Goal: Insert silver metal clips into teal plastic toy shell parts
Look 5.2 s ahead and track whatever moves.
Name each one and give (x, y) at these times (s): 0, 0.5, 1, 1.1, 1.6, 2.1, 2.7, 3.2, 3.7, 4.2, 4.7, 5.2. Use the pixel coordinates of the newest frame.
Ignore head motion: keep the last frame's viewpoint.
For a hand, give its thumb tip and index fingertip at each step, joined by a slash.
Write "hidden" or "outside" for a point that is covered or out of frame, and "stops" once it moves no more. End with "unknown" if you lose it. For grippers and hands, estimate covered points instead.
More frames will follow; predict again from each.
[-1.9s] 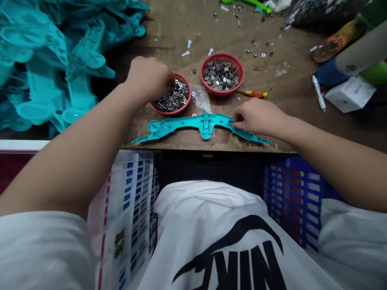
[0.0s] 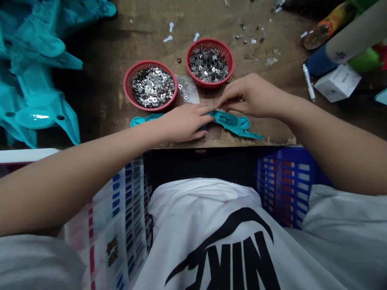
teal plastic toy shell: (203, 118) (195, 121) (193, 120) (194, 119) (192, 118) (189, 119) (187, 121) (185, 122) (185, 126) (185, 126) (185, 126) (188, 126)
small orange and yellow screwdriver: (242, 85) (242, 85) (241, 84) (241, 84) (240, 83) (243, 93) (220, 109) (222, 106) (220, 107) (223, 99) (225, 98) hidden
left hand: (203, 132)/(213, 123) (198, 128)/(208, 129) (196, 122)/(207, 121) (194, 119)/(209, 116) (194, 117)/(203, 116) (194, 119)/(204, 105) (200, 113)/(207, 106) (196, 99)/(206, 98) (202, 108)/(210, 105) (210, 108)/(217, 84) (219, 103)/(216, 86) (199, 128)/(210, 115)
right hand: (220, 107)/(213, 111) (216, 122)/(211, 128) (225, 97)/(219, 96) (236, 88)/(232, 83) (234, 89)/(234, 86) (243, 97)/(235, 94) (216, 118)/(213, 116) (221, 113)/(214, 111) (217, 115)/(213, 112) (207, 107)/(203, 103) (206, 104)/(204, 104) (212, 112)/(207, 113)

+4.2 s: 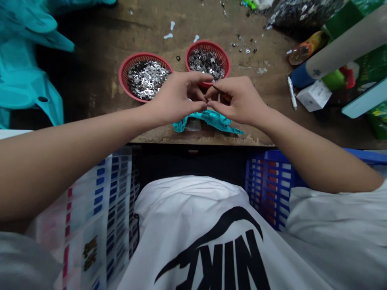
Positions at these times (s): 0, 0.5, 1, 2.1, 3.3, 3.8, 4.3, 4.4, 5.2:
left hand: (206, 106)/(215, 84) (216, 102)/(214, 87) (194, 126)/(206, 114) (195, 121)/(206, 82) (197, 114)/(195, 119) (194, 116)/(198, 116) unknown
right hand: (204, 104)/(200, 101) (203, 101)/(200, 102) (208, 111)/(202, 111) (204, 116)/(199, 114) (207, 114)/(208, 115) (209, 112)/(210, 113) (211, 95)/(210, 96) (209, 95)/(208, 95) (216, 115)/(211, 112)

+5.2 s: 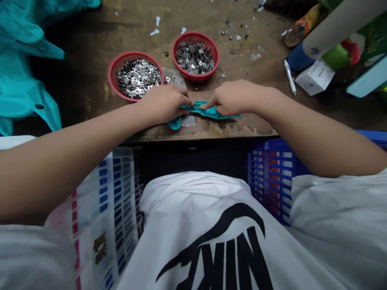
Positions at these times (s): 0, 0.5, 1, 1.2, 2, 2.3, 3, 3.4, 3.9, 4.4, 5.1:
teal plastic toy shell: (178, 115) (178, 114) (178, 116) (178, 115) (179, 115) (179, 114) (186, 113) outside outside (266, 22) (264, 32)
right hand: (211, 109)/(206, 106) (206, 102)/(200, 102) (207, 107)/(203, 105) (206, 101)/(203, 103) (202, 105)/(201, 109) (201, 109)/(205, 111) (215, 125)/(190, 91) outside unknown

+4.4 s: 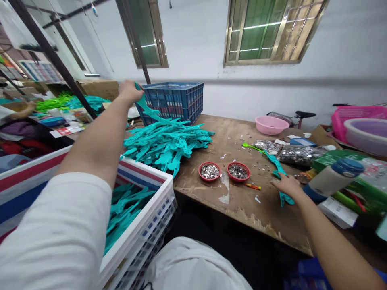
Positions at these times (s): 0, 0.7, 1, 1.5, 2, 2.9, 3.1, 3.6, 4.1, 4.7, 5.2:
teal plastic toy shell: (151, 113) (242, 172) (237, 195) (231, 192) (231, 192) (231, 192) (231, 192) (231, 192) (231, 192) (231, 192) (226, 194)
red basket of shiny silver clips: (210, 172) (210, 172) (210, 172) (210, 172) (209, 170) (219, 170) stops
left hand: (157, 79)/(140, 93) (185, 189)/(201, 198) (196, 216)/(209, 209) (222, 186)/(224, 184) (213, 182)/(219, 177) (216, 172)/(218, 174) (217, 172)/(221, 169) (219, 175)/(220, 173) (224, 179)/(222, 172) (235, 182)/(228, 177) (230, 193)/(233, 192)
right hand: (269, 180)/(277, 173) (254, 175)/(252, 159) (251, 203)/(248, 196) (250, 179)/(247, 177) (242, 169)/(242, 172) (247, 193)/(247, 193) (249, 201)/(251, 202) (253, 203)/(256, 207) (244, 206)/(248, 205) (230, 180)/(225, 177) (234, 185)/(231, 187)

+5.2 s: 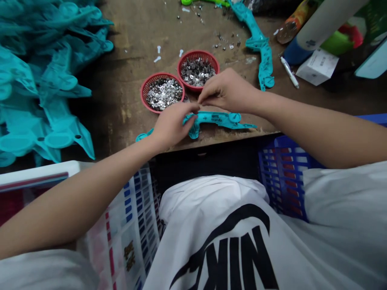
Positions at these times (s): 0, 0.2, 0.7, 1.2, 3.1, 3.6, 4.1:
teal plastic toy shell: (194, 123) (193, 126) (192, 127) (191, 126) (186, 125) stops
small orange and yellow screwdriver: (222, 88) (222, 88) (222, 88) (222, 88) hidden (222, 102) (222, 102)
left hand: (199, 119)/(201, 113) (199, 133)/(204, 126) (197, 131)/(203, 127) (194, 127)/(203, 125) (191, 124)/(197, 115) (192, 126)/(197, 123) (191, 129)/(194, 127)
right hand: (199, 105)/(196, 110) (211, 114)/(208, 118) (206, 120)/(204, 124) (231, 89)/(228, 85) unknown

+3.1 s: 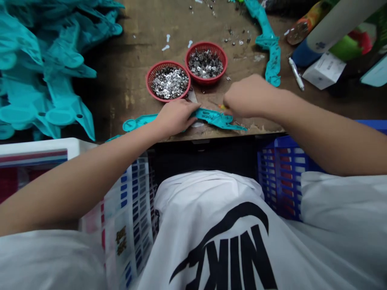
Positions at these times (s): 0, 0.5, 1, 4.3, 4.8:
teal plastic toy shell: (189, 118) (190, 116) (190, 118) (275, 35) (275, 35)
teal plastic toy shell: hidden hidden hidden (108, 53) (198, 119)
left hand: (194, 117)/(201, 108) (194, 118)/(200, 117) (193, 121)/(196, 120) (208, 100)/(196, 99) (210, 153)/(231, 152)

